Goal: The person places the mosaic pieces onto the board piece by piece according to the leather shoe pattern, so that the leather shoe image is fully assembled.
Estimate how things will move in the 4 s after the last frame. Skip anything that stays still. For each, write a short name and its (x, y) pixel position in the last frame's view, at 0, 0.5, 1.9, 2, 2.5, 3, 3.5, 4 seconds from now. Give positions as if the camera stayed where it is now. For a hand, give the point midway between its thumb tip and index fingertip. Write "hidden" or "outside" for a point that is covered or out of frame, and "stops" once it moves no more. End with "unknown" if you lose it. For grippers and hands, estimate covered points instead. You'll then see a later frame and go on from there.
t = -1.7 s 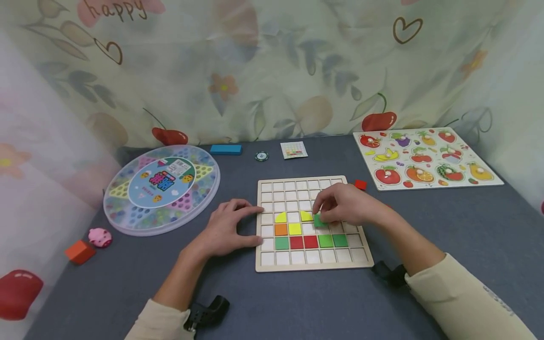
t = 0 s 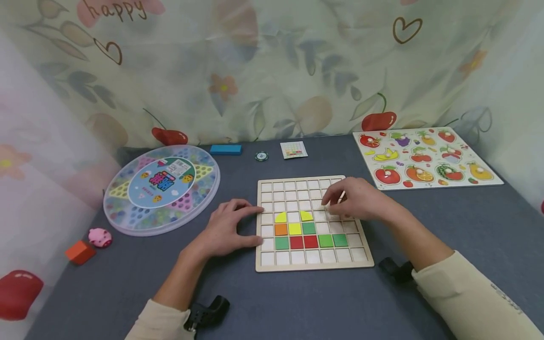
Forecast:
red square mosaic tile: (360, 185) (360, 185) (332, 211) (330, 217) (323, 227) stops
right hand: (324, 207) (351, 186) (328, 208) (326, 213) (319, 222) (318, 224) (333, 216) (368, 205)

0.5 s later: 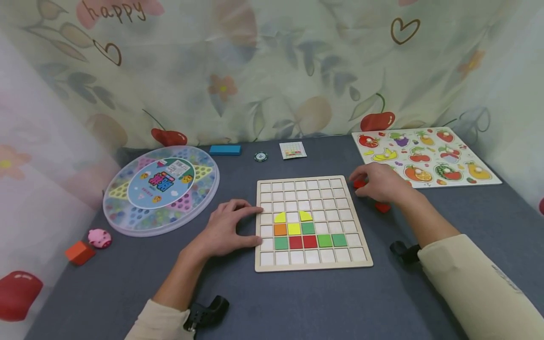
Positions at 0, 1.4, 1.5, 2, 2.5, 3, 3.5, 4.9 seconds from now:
red square mosaic tile: (359, 185) (331, 211) (329, 217) (322, 227) stops
red trapezoid mosaic tile: (382, 208) (382, 208) (382, 208) (382, 208) (382, 208) hidden hidden (341, 223)
right hand: (349, 186) (327, 208) (325, 213) (318, 222) (317, 224) (332, 216) (367, 205) (338, 218)

